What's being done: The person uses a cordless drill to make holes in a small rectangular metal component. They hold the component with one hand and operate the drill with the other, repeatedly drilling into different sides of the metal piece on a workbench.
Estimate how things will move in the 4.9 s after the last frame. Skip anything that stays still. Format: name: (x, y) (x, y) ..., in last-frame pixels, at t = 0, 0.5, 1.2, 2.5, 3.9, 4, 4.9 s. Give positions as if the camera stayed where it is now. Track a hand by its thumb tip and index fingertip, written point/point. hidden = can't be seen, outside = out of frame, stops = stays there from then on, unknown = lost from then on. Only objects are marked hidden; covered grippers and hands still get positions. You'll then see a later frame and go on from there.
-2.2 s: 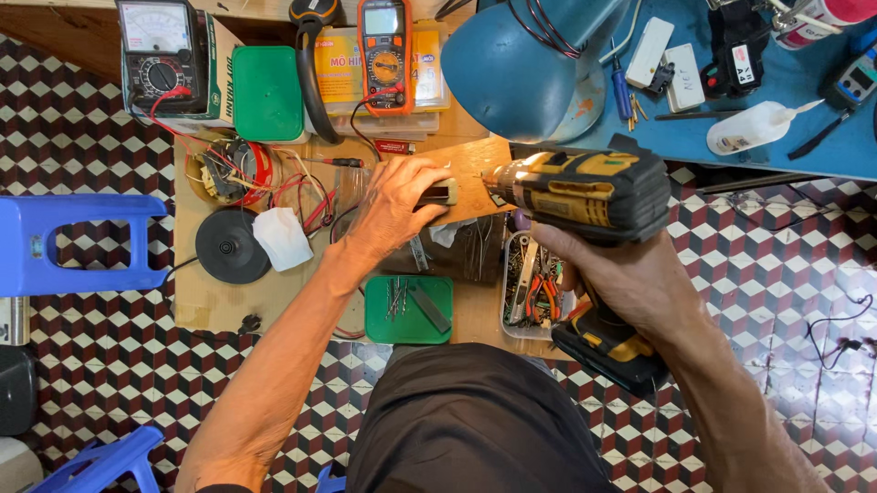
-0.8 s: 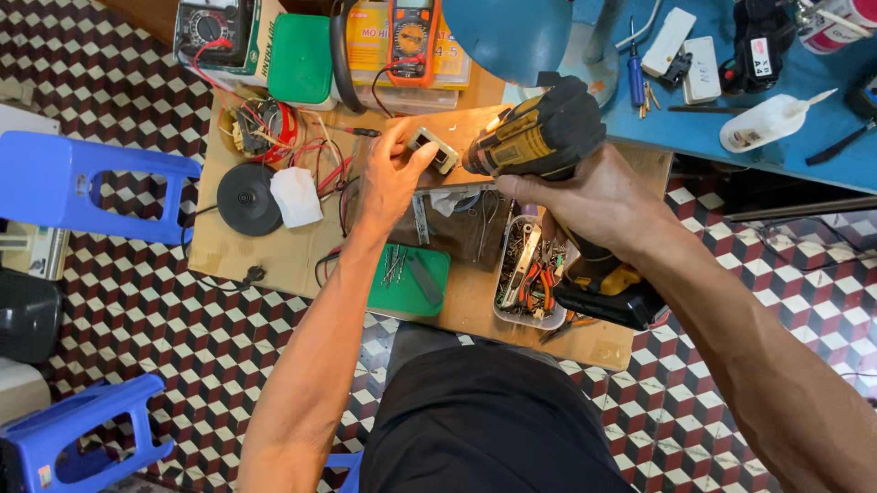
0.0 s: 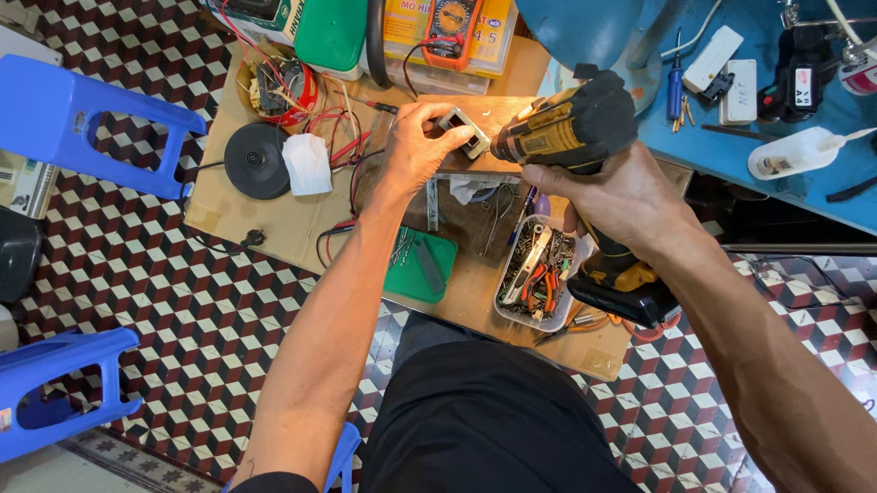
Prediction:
yellow and black cordless drill: (575, 134) (576, 134) (644, 225) (560, 367) (608, 260) (608, 231) (565, 137)
small rectangular metal component: (465, 133) (466, 133) (463, 137) (463, 137) (452, 137) (450, 133) (445, 126)
left hand: (467, 133)/(452, 110) (469, 134)/(455, 109) (411, 149)/(421, 140) (459, 202)/(496, 213) (457, 179)/(437, 104) (458, 170)/(436, 102) (450, 138)/(431, 98)
right hand: (524, 179)/(518, 148) (524, 175)/(526, 156) (606, 247)/(602, 203) (526, 364)/(535, 338) (560, 279)/(561, 268) (555, 255)/(562, 250) (517, 183)/(519, 151)

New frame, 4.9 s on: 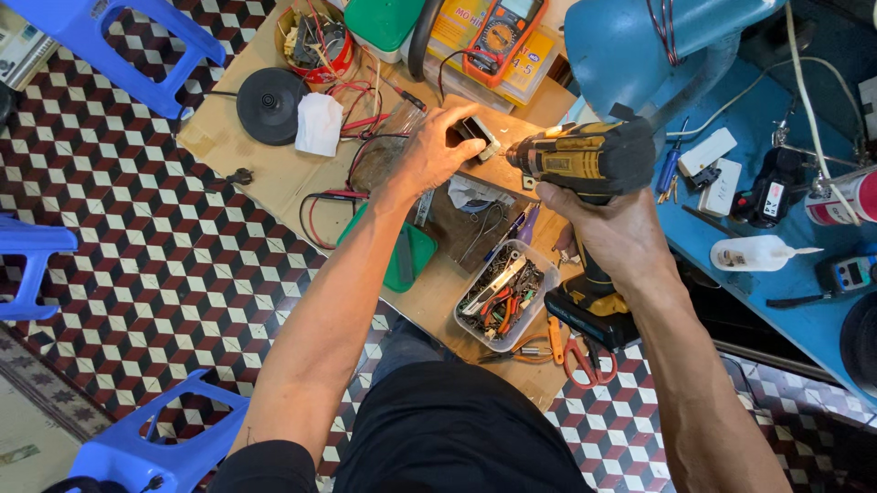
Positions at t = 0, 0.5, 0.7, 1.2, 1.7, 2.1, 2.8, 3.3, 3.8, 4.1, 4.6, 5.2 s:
yellow and black cordless drill: (592, 162) (577, 152) (579, 149) (572, 142) (570, 127) (553, 115) (551, 103) (532, 97) (532, 105) (533, 108) (523, 109) (534, 98)
small rectangular metal component: (477, 136) (476, 134) (477, 132) (476, 131) (476, 131) (469, 130) (470, 132) (459, 129) stops
left hand: (479, 145)/(474, 106) (479, 142)/(475, 102) (478, 142)/(476, 102) (479, 140)/(477, 100) (478, 143)/(476, 103) (470, 142)/(470, 102) (476, 160)/(466, 100) (466, 156)/(458, 90) (466, 153)/(462, 98) (464, 153)/(464, 99) (468, 151)/(463, 93) (468, 125)/(457, 97)
right hand: (539, 188)/(547, 163) (528, 180)/(533, 154) (526, 179)/(533, 154) (522, 175)/(528, 151) (528, 174)/(533, 162) (516, 171)/(539, 173) (513, 161)/(529, 154) (508, 160)/(527, 158) (501, 163)/(516, 157) (500, 166)/(518, 158) (498, 166)/(522, 157) (501, 159)/(519, 143)

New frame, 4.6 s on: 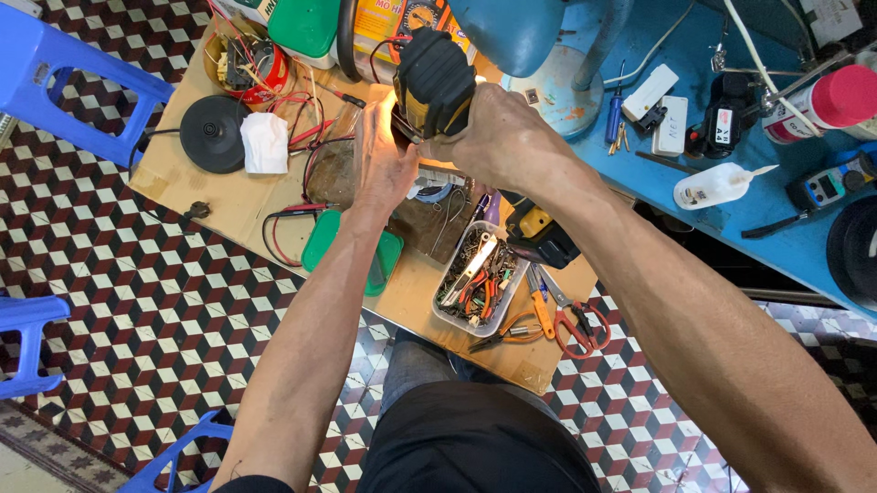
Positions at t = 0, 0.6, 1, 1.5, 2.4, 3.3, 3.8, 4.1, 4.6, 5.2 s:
yellow and black cordless drill: (436, 90) (442, 78) (443, 74) (438, 80) (447, 82) (445, 81) (444, 80) (446, 78) (451, 76) (443, 81)
left hand: (412, 146)/(392, 89) (403, 121)/(390, 95) stops
right hand: (422, 152)/(449, 139) (423, 143)/(442, 125) (424, 143)/(470, 153) (421, 146)/(454, 143) (429, 146)/(451, 138) (426, 145)/(452, 143) (423, 147)/(447, 138) (425, 144)/(452, 137) (428, 141)/(459, 150) (421, 145)/(446, 138)

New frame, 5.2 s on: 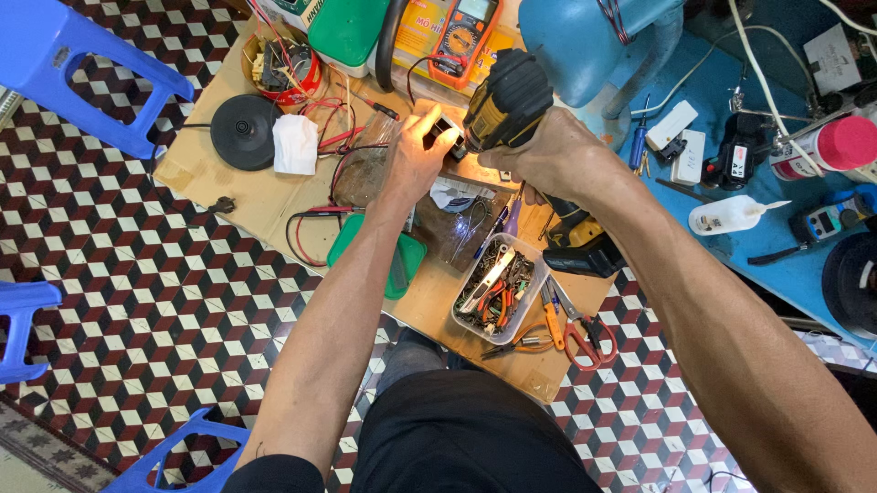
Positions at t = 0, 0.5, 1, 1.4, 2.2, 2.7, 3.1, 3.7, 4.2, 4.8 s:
yellow and black cordless drill: (510, 105) (511, 106) (515, 114) (532, 132) (531, 130) (560, 178) (602, 270) (592, 254) (575, 256) (575, 262)
left hand: (452, 132)/(436, 107) (455, 131)/(437, 106) (455, 129)/(438, 107) (455, 131)/(440, 108) (459, 130)/(442, 107) (457, 136)/(443, 105) (448, 125)/(450, 94) (432, 125)/(454, 127) (425, 89)/(461, 128) (437, 94)/(465, 130)
right hand: (484, 162)/(504, 157) (482, 160)/(503, 160) (478, 166)/(497, 164) (493, 184)/(509, 176) (490, 174)/(496, 151) (514, 212)/(528, 180) (555, 287)/(560, 301) (544, 251)/(544, 242) (524, 251)/(527, 242) (520, 255)/(526, 245)

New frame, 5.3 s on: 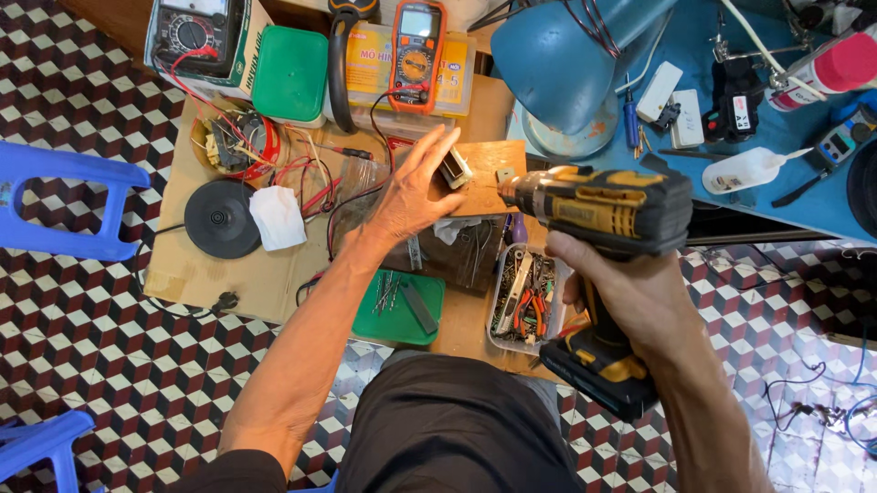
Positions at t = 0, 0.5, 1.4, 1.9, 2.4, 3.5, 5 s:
yellow and black cordless drill: (606, 214) (576, 190) (567, 175) (579, 171) (579, 155) (589, 174) (540, 152)
left hand: (462, 198)/(454, 132) (455, 183)/(442, 124) (457, 187)/(447, 127) (446, 163)/(440, 135) (440, 168)/(421, 143) (441, 165)/(422, 139) (443, 161)/(424, 132)
right hand: (557, 241)/(560, 232) (526, 221)/(536, 192) (521, 207)/(528, 189) (538, 210)/(538, 193) (545, 202)/(540, 182) (550, 222)/(533, 187) (524, 222)/(532, 201)

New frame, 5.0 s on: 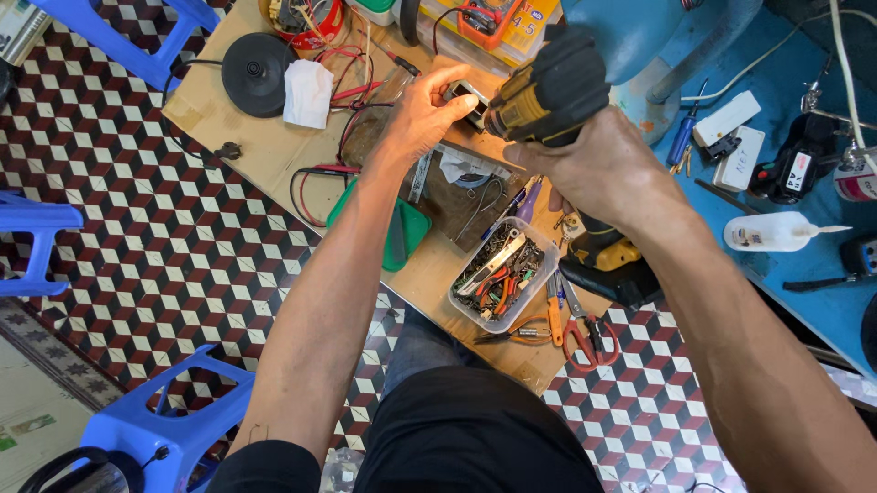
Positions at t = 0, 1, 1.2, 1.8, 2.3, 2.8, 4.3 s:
yellow and black cordless drill: (554, 93) (542, 71) (536, 73) (513, 74) (520, 68) (521, 61) (521, 56)
left hand: (473, 102)/(468, 68) (467, 123)/(457, 64) (469, 124)/(457, 65) (468, 122)/(457, 65) (464, 122)/(457, 65) (462, 126)/(454, 62) (470, 106)/(463, 66)
right hand: (508, 158)/(528, 148) (502, 139)/(529, 149) (500, 144)/(532, 152) (488, 144)/(517, 131) (495, 142)/(540, 151) (490, 127)/(515, 121) (502, 134)/(543, 140)

